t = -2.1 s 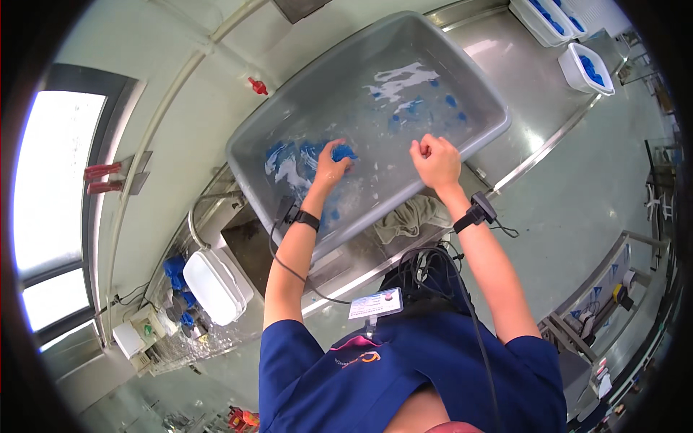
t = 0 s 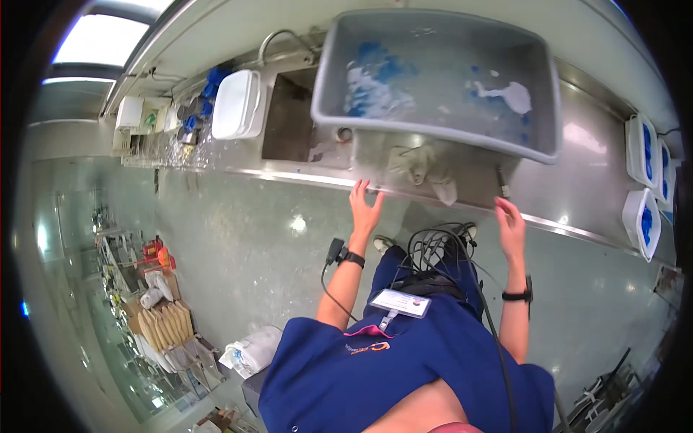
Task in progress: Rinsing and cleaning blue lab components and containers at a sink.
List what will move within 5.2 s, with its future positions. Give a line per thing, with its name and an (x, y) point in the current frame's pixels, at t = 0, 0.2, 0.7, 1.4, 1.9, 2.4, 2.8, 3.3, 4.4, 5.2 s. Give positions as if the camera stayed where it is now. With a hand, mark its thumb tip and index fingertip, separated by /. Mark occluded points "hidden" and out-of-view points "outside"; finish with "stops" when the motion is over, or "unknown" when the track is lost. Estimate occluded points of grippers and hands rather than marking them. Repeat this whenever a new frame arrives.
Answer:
off-white cloth: (422, 170) (422, 170) (359, 171) (318, 119) (366, 156) stops
white plastic bucket: (238, 104) (238, 104) (238, 104) (238, 104) (237, 111) (377, 82) (571, 210) (595, 179) (618, 134) (618, 134)
left hand: (382, 196)/(367, 182) (326, 247)/(322, 241) (291, 293)/(291, 292) (221, 175)/(233, 174) (229, 141)/(235, 139) (293, 149)/(307, 138) (535, 221)/(537, 222) (580, 199)/(568, 206) (325, 319)/(333, 321) (267, 253)/(273, 252)
right hand: (502, 212)/(502, 202) (420, 190)/(423, 165) (357, 178)/(360, 170) (318, 123)/(328, 121) (373, 188)/(382, 186) (401, 285)/(403, 283) (388, 343)/(390, 341) (395, 331)/(396, 326) (394, 198)/(394, 193) (393, 183)/(402, 167)

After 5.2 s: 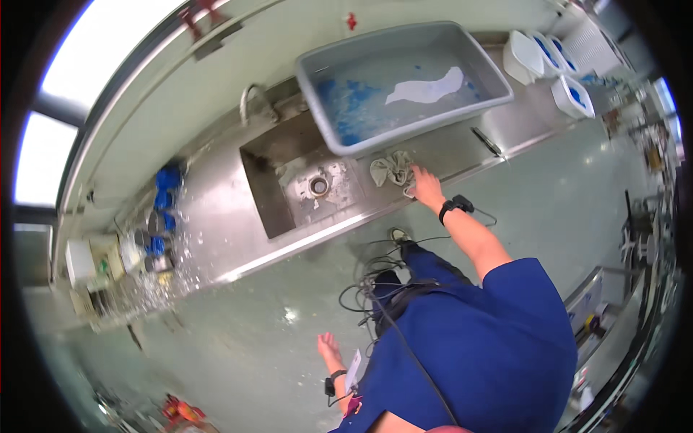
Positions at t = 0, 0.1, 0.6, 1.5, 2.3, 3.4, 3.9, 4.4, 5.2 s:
off-white cloth: (392, 171) (392, 168) (498, 125) (435, 53) (443, 99) (392, 21) (399, 80) stops
white plastic bucket: (524, 57) (524, 57) (524, 57) (524, 57) (524, 57) (524, 57) (527, 53) (523, 56) (408, 11)
left hand: (319, 336)/(321, 333) (318, 318)/(319, 317) (339, 239)/(332, 236) (444, 44)/(437, 41) (452, 54)/(447, 54) (369, 8)/(363, 4) (366, 191)/(350, 189) (399, 287)/(398, 289) (414, 361)/(413, 357)
right hand: (409, 189)/(408, 171) (410, 182)/(407, 170) (501, 127)/(491, 123) (451, 82)/(442, 62) (444, 64)/(428, 59) (471, 7)/outside (516, 64)/(520, 62) (528, 81)/(528, 77) (484, 70)/(469, 65)

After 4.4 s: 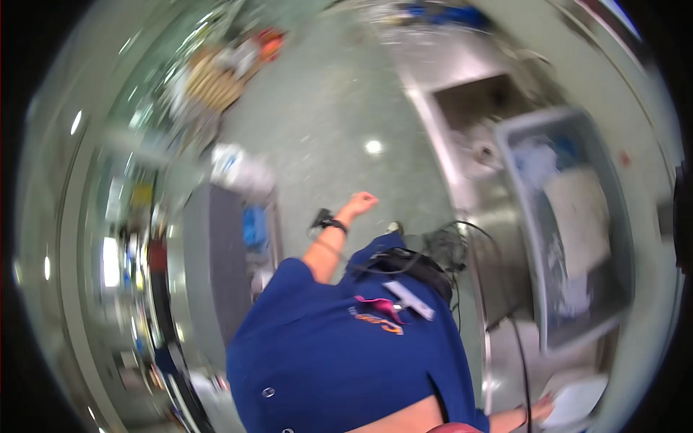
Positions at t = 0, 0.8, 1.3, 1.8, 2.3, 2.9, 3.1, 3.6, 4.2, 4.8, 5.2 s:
white plastic bucket: (574, 401) (622, 179) (451, 136) (489, 243) (481, 213) stops
blue rubber mold: (463, 14) (463, 14) (463, 14) (463, 14) (463, 14) (470, 17) (456, 11) (501, 87) (510, 94) (504, 96) (499, 93)
left hand: (376, 199)/(374, 201) (305, 221)/(309, 223) (308, 175)/(313, 179) (350, 76)/(353, 80) (430, 29)/(433, 26) (470, 24)/(470, 8) (461, 17)/(458, 7) (499, 73)/(507, 86) (508, 85)/(512, 89) stops
right hand: (549, 398)/(552, 400) (574, 281)/(580, 265) (456, 182)/(472, 179) (495, 280)/(501, 289) (512, 100)/(522, 103) (524, 108)/(536, 115) (464, 70)/(468, 70) (501, 82)/(511, 91) (513, 90)/(521, 99) (511, 89)/(519, 95) (510, 92)/(514, 95)

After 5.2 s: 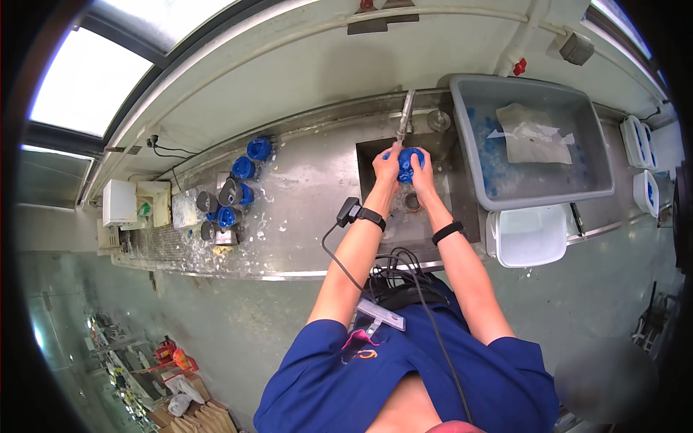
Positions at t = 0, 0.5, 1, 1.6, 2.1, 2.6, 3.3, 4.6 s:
blue rubber mold: (406, 163) (386, 161) (407, 161) (414, 174) (426, 208) (471, 238) (525, 218) (525, 218)
blue rubber mold: (259, 149) (259, 149) (259, 149) (259, 149) (254, 153) (262, 145) (354, 177) (418, 159)
left hand: (394, 143)/(402, 149) (366, 149)/(381, 151) (386, 156)/(394, 159) (376, 169)/(378, 172) (267, 165)/(251, 161) (271, 150)/(246, 142) (343, 159)/(351, 163) (390, 140)/(399, 151)
right hand: (417, 153)/(415, 147) (405, 147)/(396, 144) (419, 146)/(411, 142) (411, 175)/(416, 158) (422, 226)/(415, 218) (466, 247)/(474, 238) (410, 204)/(416, 192) (423, 137)/(407, 140)

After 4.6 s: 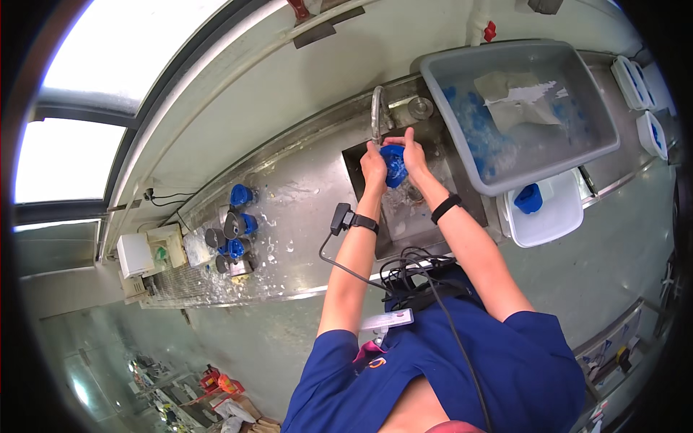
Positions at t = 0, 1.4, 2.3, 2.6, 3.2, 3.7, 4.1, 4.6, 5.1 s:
blue rubber mold: (393, 163) (388, 162) (384, 162) (385, 158) (388, 158) (388, 158) (389, 151) (405, 197) (414, 199)
left hand: (370, 142)/(383, 150) (373, 145)/(376, 150) (358, 146)/(373, 145) (362, 148)/(382, 160) (378, 153)/(376, 151) (375, 157)/(375, 152) (375, 153)/(377, 148) (409, 182)/(415, 180) (336, 228)/(336, 218)
right hand: (401, 131)/(387, 138) (392, 146)/(390, 146) (407, 140)/(386, 147) (399, 140)/(391, 165) (388, 146)/(393, 143) (385, 160)/(389, 150) (385, 160)/(386, 148) (405, 211)/(417, 179) (393, 212)/(420, 201)

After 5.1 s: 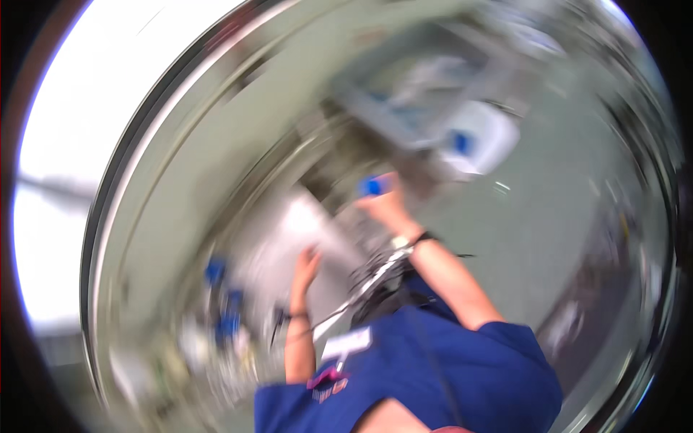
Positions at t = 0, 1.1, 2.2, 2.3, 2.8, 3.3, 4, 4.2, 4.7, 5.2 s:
blue rubber mold: (374, 187) (473, 144) stops
gray metal flask with holes: hidden (238, 261) (297, 202) (281, 207) (272, 221) (272, 221) hidden hidden hidden hidden
gray metal flask with holes: hidden (208, 297) (208, 297) (208, 297) (208, 297) (250, 249) (262, 225) (262, 225) hidden hidden
gray metal flask with holes: (245, 343) (245, 343) (245, 343) (245, 343) (245, 343) (245, 343) (237, 328) (252, 280) (282, 215) (285, 216)
gray metal flask with holes: (206, 324) (206, 324) (206, 324) (206, 324) (206, 324) (206, 324) (206, 324) (206, 324) (205, 330) (297, 190)
left hand: (319, 254)/(315, 247) (233, 260)/(245, 250) (316, 208)/(290, 202) (300, 212)/(276, 201) (221, 290)/(205, 298) (275, 259)/(244, 255) (250, 321)/(220, 334) (270, 286)/(225, 278) (216, 332)/(209, 334) (280, 203)/(291, 190)
right hand: (362, 202)/(379, 182) (430, 171)/(432, 166) (328, 202)/(327, 198) (335, 210)/(333, 206) (359, 218)/(360, 214) (258, 260)/(262, 233) (267, 261)/(255, 231) (254, 293)/(248, 269) (290, 220)/(273, 200) (319, 162)/(312, 177)

